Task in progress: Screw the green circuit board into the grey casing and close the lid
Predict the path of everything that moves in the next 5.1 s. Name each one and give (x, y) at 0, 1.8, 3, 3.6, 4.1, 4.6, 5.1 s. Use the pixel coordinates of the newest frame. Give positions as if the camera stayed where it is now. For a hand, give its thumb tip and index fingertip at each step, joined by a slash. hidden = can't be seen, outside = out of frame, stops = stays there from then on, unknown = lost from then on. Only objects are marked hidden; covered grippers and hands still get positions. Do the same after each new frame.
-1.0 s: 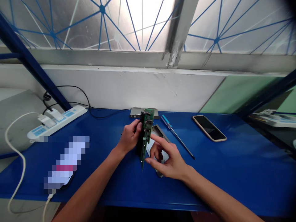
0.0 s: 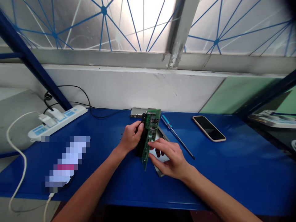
green circuit board: (150, 136) (159, 139) (155, 143) (156, 132) (155, 125) (152, 129) (153, 130)
left hand: (144, 123)/(141, 132) (146, 125)/(146, 133) (150, 132)/(148, 136) (149, 128)/(149, 129) (144, 122)/(142, 123) (138, 121)/(140, 124) (144, 123)/(141, 126)
right hand: (152, 154)/(148, 146) (165, 139)/(166, 129) (169, 125)/(160, 131) (159, 156)/(161, 123) (163, 137)/(164, 123) (166, 130)/(167, 146) (169, 130)/(169, 135)

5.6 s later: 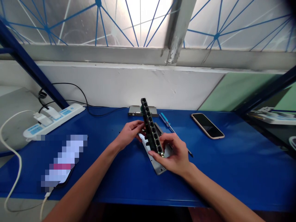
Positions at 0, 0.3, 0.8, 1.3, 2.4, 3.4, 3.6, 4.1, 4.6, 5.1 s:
green circuit board: (151, 128) (148, 131) (146, 132) (148, 131) (145, 132) (152, 136) (159, 144) (146, 142) (139, 132) (146, 131)
left hand: (147, 124)/(149, 126) (148, 124)/(150, 127) (147, 125)/(149, 125) (147, 123)/(149, 126) (139, 122)/(136, 128) (151, 155)/(151, 114) (155, 161)/(161, 125) (153, 139)/(140, 121) unknown
right hand: (150, 151)/(160, 143) (145, 157)/(157, 150) (144, 160)/(164, 157) (148, 154)/(168, 163) (149, 140)/(155, 149) (156, 135)/(152, 131) (156, 134)/(153, 128) (162, 126)/(158, 122) (157, 129)/(153, 125) (159, 131)/(155, 124)

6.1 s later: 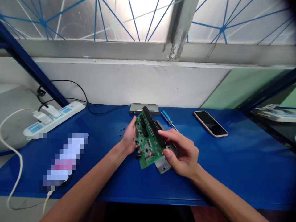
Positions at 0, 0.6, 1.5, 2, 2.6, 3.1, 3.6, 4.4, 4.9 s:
green circuit board: (150, 138) (138, 138) (144, 132) (148, 130) (148, 140) (155, 150) (150, 150) (157, 149) (157, 149)
left hand: (136, 117)/(151, 121) (130, 111)/(145, 117) unknown
right hand: (161, 149)/(159, 133) (149, 164)/(156, 160) (160, 134)/(161, 129) (154, 135)/(154, 145) (157, 145)/(159, 141) (160, 141)/(164, 142) (157, 142)/(161, 142) (165, 139)/(162, 134) (159, 142)/(163, 146)

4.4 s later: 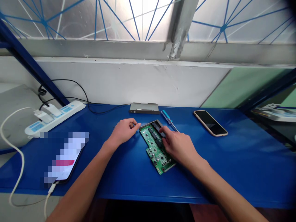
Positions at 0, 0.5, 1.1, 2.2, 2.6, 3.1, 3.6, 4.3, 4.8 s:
blue-handled screwdriver: (173, 125) (173, 125) (173, 125) (175, 129) (181, 115) (189, 116) (194, 114) (199, 121) (197, 122)
small black screw: hidden hidden hidden hidden hidden (127, 126) (144, 126) (149, 132) (149, 132)
left hand: (140, 125)/(137, 129) (142, 127)/(144, 127) (142, 127)/(145, 127) (133, 120)/(135, 120) (131, 126)/(131, 126) (129, 126)/(130, 127) (142, 126)/(144, 126) (147, 133)/(155, 123) (147, 133)/(155, 124)
right hand: (165, 138)/(161, 133) (158, 141)/(162, 145) (162, 139)/(165, 142) (177, 132)/(179, 133) (178, 121)/(181, 125) (184, 115)/(186, 122) (182, 117)/(181, 121) (171, 127)/(170, 126) (171, 127)/(170, 126)

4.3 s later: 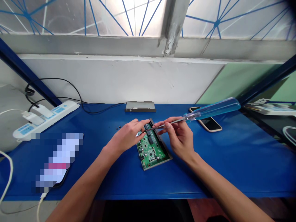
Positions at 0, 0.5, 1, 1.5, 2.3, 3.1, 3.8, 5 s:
blue-handled screwdriver: (191, 117) (192, 118) (190, 118) (189, 115) (185, 110) (157, 95) (151, 96) (150, 95)
left hand: (143, 132)/(151, 121) (143, 132)/(150, 122) (144, 132)/(150, 123) (144, 132)/(150, 124) (146, 132)/(151, 125) (152, 116)/(153, 116) stops
right hand: (166, 124)/(165, 123) (166, 125)/(165, 124) (166, 125)/(164, 125) (167, 123)/(166, 123) (162, 120)/(163, 123) (150, 105)/(152, 111) (146, 106)/(148, 112) (149, 107)/(146, 107)

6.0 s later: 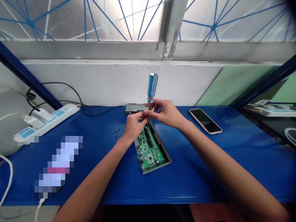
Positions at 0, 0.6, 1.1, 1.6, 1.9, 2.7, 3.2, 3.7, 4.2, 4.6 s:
right hand: (146, 112)/(148, 111) (148, 110)/(153, 114) (145, 113)/(147, 111) (147, 111)/(151, 114) (146, 110)/(153, 113) (148, 109)/(151, 112) (147, 108)/(154, 110) (145, 106)/(154, 111) (149, 101)/(146, 100) (144, 100)/(152, 101)

